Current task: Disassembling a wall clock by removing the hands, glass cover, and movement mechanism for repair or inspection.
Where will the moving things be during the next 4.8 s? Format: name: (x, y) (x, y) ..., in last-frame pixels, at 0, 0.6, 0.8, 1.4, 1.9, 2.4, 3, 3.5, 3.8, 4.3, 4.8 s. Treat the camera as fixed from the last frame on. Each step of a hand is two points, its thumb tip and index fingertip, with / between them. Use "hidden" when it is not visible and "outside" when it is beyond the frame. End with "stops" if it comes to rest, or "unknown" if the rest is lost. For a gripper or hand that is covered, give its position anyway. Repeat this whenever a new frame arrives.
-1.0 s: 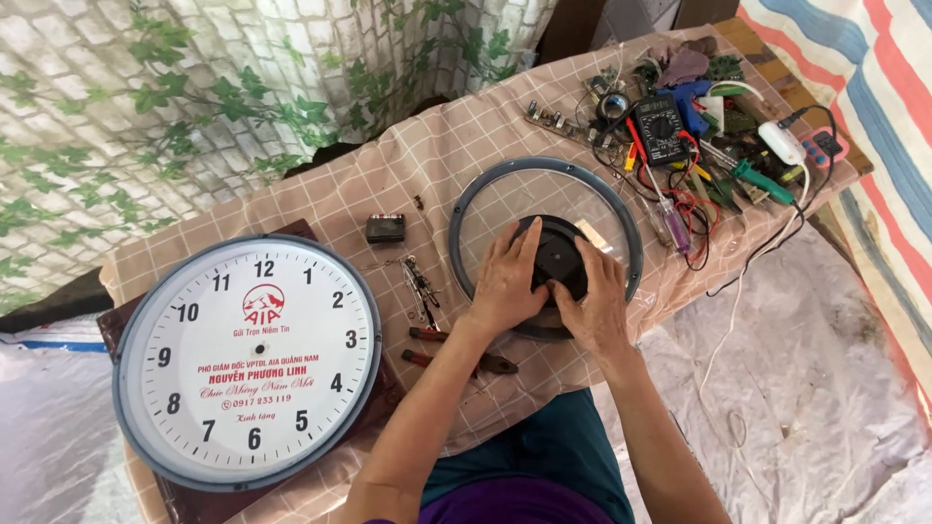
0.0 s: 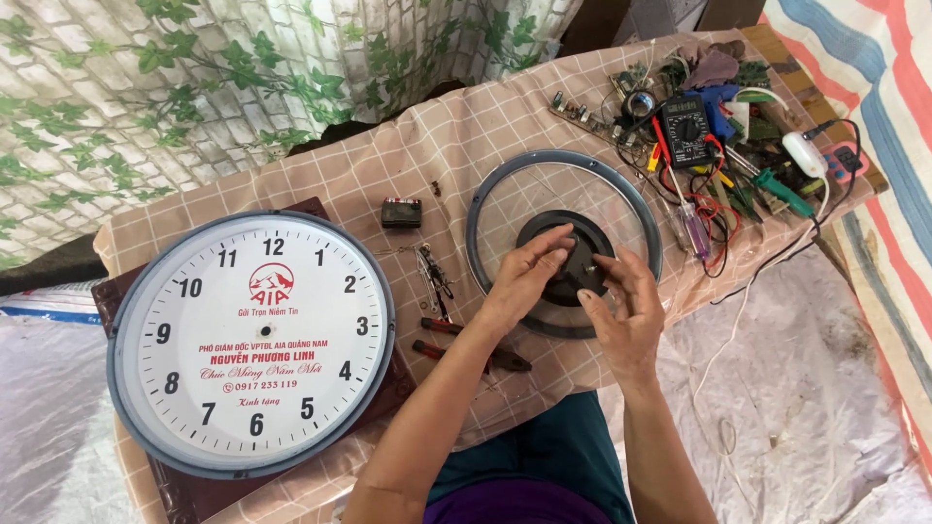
black square clock movement with blue battery: (581, 266) (577, 268) (579, 271) (575, 269) (574, 269) (582, 263) (568, 272) (551, 260) (517, 238) (439, 259) (423, 268)
left hand: (561, 252)/(568, 225) (564, 253)/(579, 241) (564, 250)/(570, 252) (559, 243)/(557, 258) (558, 242)/(554, 257) (564, 243)/(571, 250) (560, 254)/(568, 250) (535, 251)/(545, 230) (476, 227)/(472, 201) (490, 217)/(488, 198) (483, 220)/(487, 205)
right hand: (581, 291)/(621, 247) (596, 281)/(610, 247) (610, 275)/(602, 252) (613, 268)/(593, 255) (614, 269)/(592, 256) (601, 273)/(608, 253) (560, 294)/(591, 261) (541, 277)/(569, 236) (507, 254)/(532, 211) (466, 259)/(471, 225) (479, 266)/(479, 236)

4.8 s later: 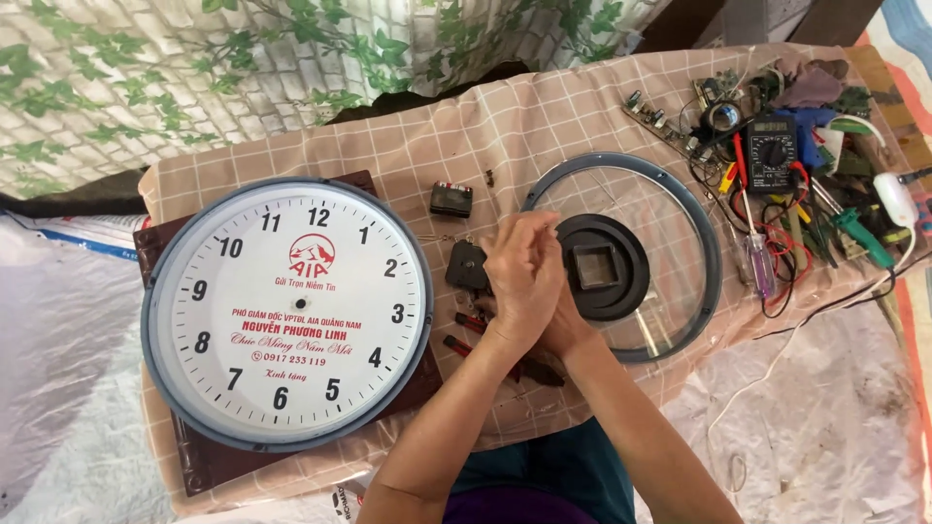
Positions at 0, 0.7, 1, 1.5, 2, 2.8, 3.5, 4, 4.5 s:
black square clock movement: (451, 201) (451, 201) (451, 201) (460, 199) (607, 283) (641, 296) (650, 304) (699, 327) (705, 338)
round black plastic movement holder: (596, 268) (596, 268) (596, 268) (596, 268) (596, 268) (596, 268) (596, 268) (596, 268) (652, 277)
left hand: (547, 230)/(557, 216) (564, 244)/(565, 233) (566, 242)/(568, 232) (582, 245)/(587, 225) (591, 242)/(610, 237) (619, 263)/(639, 262) (631, 287)/(631, 276) (633, 315)/(627, 252) (650, 334)/(641, 287)
right hand: (530, 274)/(536, 243) (582, 221)/(584, 191) (466, 234)/(450, 186) (459, 225)/(452, 172) (596, 311)/(623, 261) (630, 316)/(662, 284) (682, 314)/(660, 296) (732, 334)/(702, 336) (737, 350)/(714, 339)

